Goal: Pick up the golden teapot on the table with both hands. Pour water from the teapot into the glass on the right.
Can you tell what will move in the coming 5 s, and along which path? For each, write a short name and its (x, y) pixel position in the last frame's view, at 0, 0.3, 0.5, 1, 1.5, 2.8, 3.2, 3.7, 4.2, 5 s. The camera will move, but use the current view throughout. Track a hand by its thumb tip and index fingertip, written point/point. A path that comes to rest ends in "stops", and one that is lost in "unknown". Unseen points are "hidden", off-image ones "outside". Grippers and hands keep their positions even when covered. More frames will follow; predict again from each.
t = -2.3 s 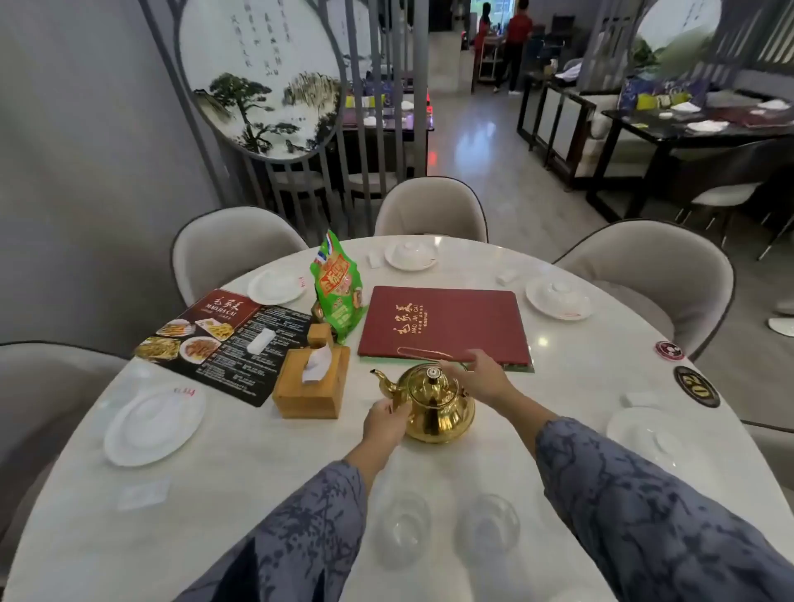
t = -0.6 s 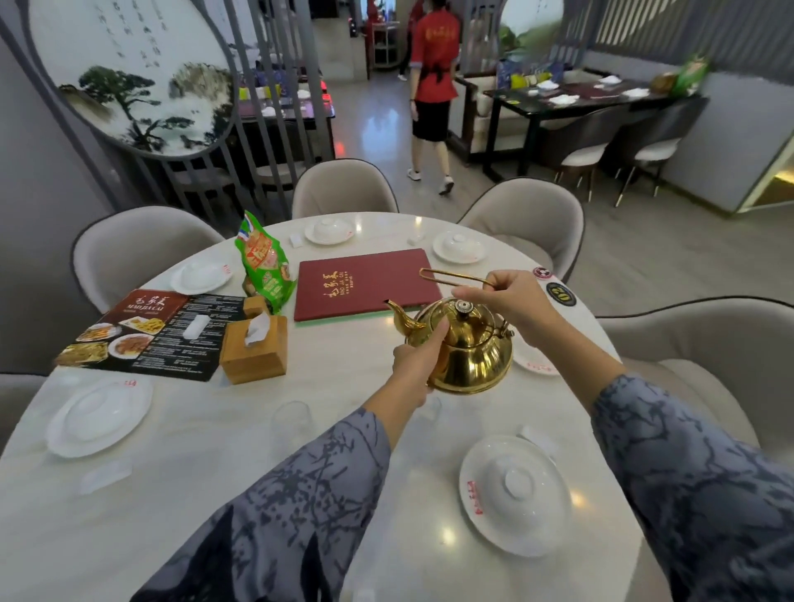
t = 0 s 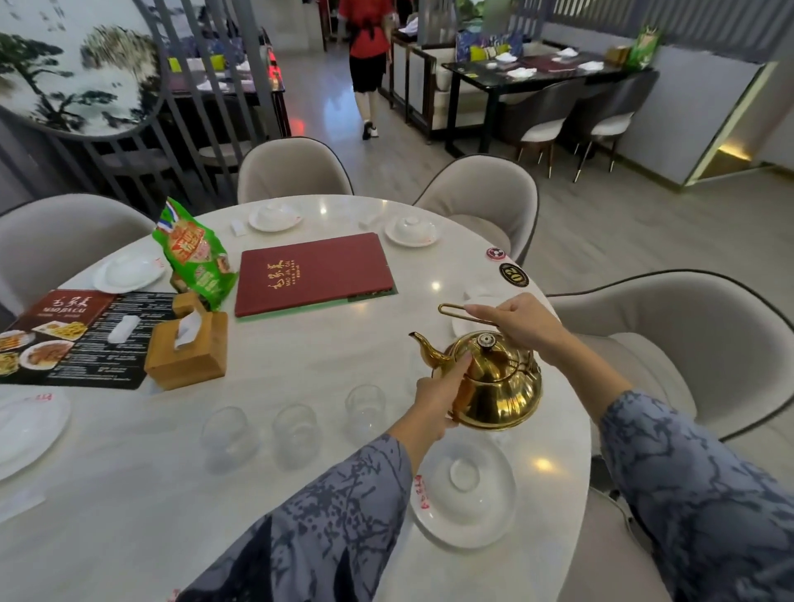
golden teapot: (494, 381) (505, 379) (511, 377) (515, 375) (514, 373) (517, 366) (520, 361) (520, 368) (522, 382) (468, 411)
left hand: (474, 348)/(451, 379) (483, 350)/(462, 384) (489, 353)/(476, 383) (490, 351)/(485, 376) (491, 348)/(486, 377) (489, 341)/(490, 374) (490, 338)/(494, 372) (492, 344)/(491, 377) (498, 352)/(491, 374) (442, 384)/(442, 404)
right hand: (465, 306)/(502, 336) (469, 309)/(510, 329) (473, 309)/(512, 328) (464, 312)/(498, 325) (456, 311)/(488, 320) (449, 307)/(476, 311) (449, 301)/(475, 301) (452, 309)/(479, 311) (475, 306)/(500, 333) (411, 338)/(442, 356)

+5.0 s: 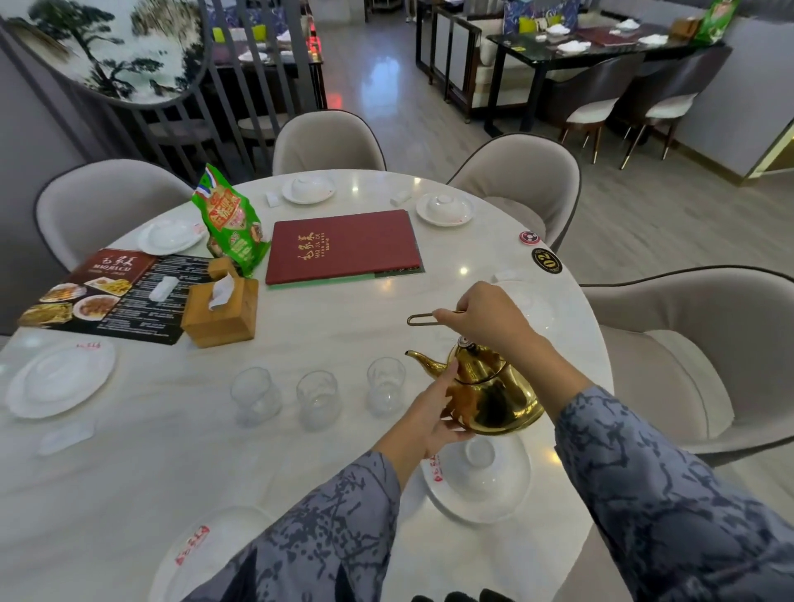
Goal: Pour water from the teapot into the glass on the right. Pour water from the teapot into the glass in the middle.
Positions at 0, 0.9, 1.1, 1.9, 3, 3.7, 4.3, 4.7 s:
golden teapot: (489, 389) (477, 386) (480, 384) (486, 382) (484, 388) (469, 402) (413, 406) (395, 408)
left hand: (464, 360)/(462, 381) (447, 364)/(453, 393) (449, 362)/(457, 391) (455, 359)/(461, 389) (453, 364)/(457, 390) (445, 371)/(441, 388) (384, 377)/(388, 395) (361, 382)/(372, 408)
right hand: (436, 311)/(467, 331) (405, 318)/(428, 326) (405, 316)/(429, 322) (409, 315)/(432, 325) (415, 317)/(437, 331) (420, 317)/(443, 348) (355, 324)/(386, 346) (321, 335)/(347, 348)

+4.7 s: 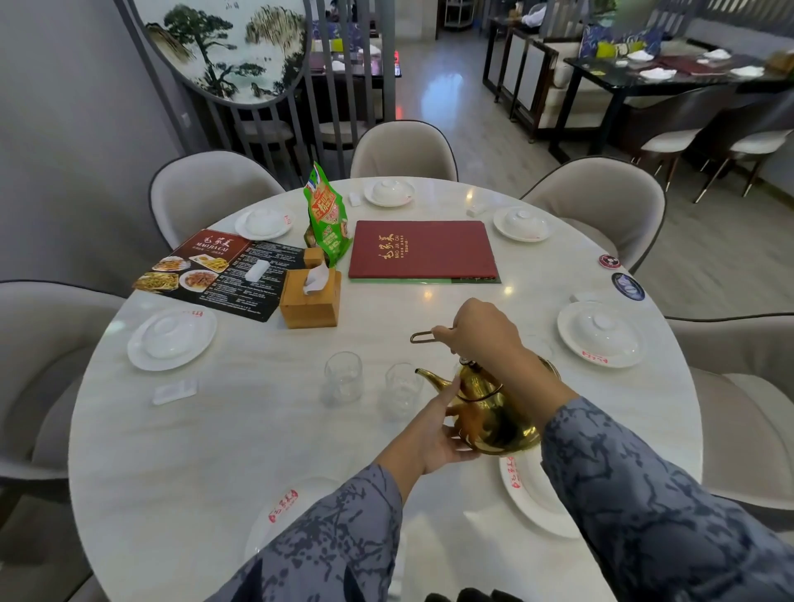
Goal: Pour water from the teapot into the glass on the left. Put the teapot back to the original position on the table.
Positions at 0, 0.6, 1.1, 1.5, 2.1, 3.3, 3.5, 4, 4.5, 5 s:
golden teapot: (499, 406) (493, 399) (494, 399) (495, 397) (495, 397) (481, 393) (458, 383) (426, 375) (418, 367) (419, 366)
left hand: (468, 377)/(467, 404) (463, 374)/(468, 405) (465, 373)/(468, 403) (466, 372)/(470, 402) (466, 371)/(470, 401) (449, 362)/(446, 385) (427, 354)/(431, 379) (394, 352)/(402, 379) (387, 352)/(401, 382) (387, 351)/(402, 379)
right hand: (436, 327)/(457, 342) (426, 326)/(445, 335) (427, 326)/(446, 335) (428, 325)/(447, 336) (429, 325)/(447, 336) (437, 308)/(470, 330) (409, 301)/(436, 325) (361, 308)/(379, 321) (344, 312)/(360, 314) (346, 313)/(358, 317)

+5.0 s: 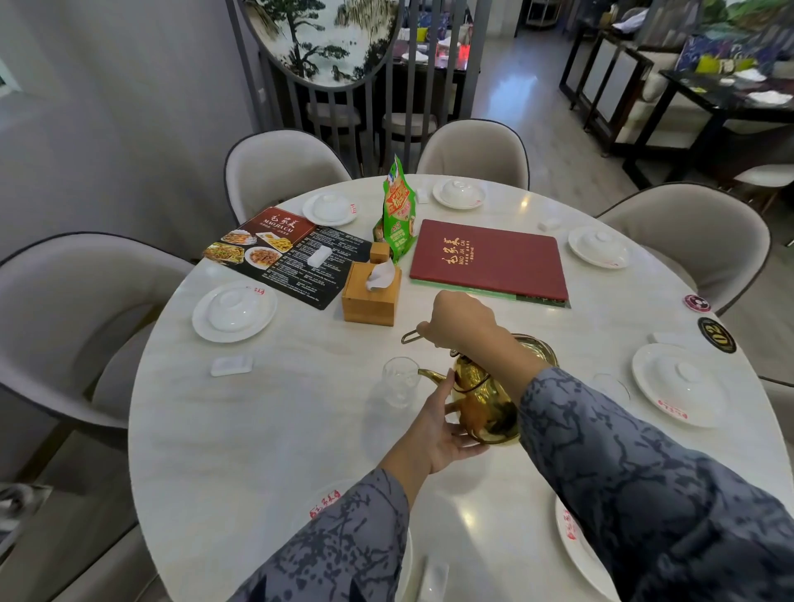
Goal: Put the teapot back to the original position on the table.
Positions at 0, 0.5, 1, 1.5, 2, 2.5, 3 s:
golden teapot: (494, 393) (492, 394) (492, 394) (493, 401) (502, 396) (506, 347) (497, 327)
left hand: (460, 370)/(467, 401) (458, 369)/(464, 399) (459, 369)/(465, 400) (463, 372)/(462, 400) (474, 365)/(464, 389) (491, 306)/(451, 333) (488, 303)/(456, 320)
right hand: (423, 324)/(439, 331) (420, 323)/(436, 333) (420, 322)/(437, 329) (431, 323)/(449, 338) (461, 307)/(482, 336) (500, 260)/(528, 292) (507, 260)/(529, 286)

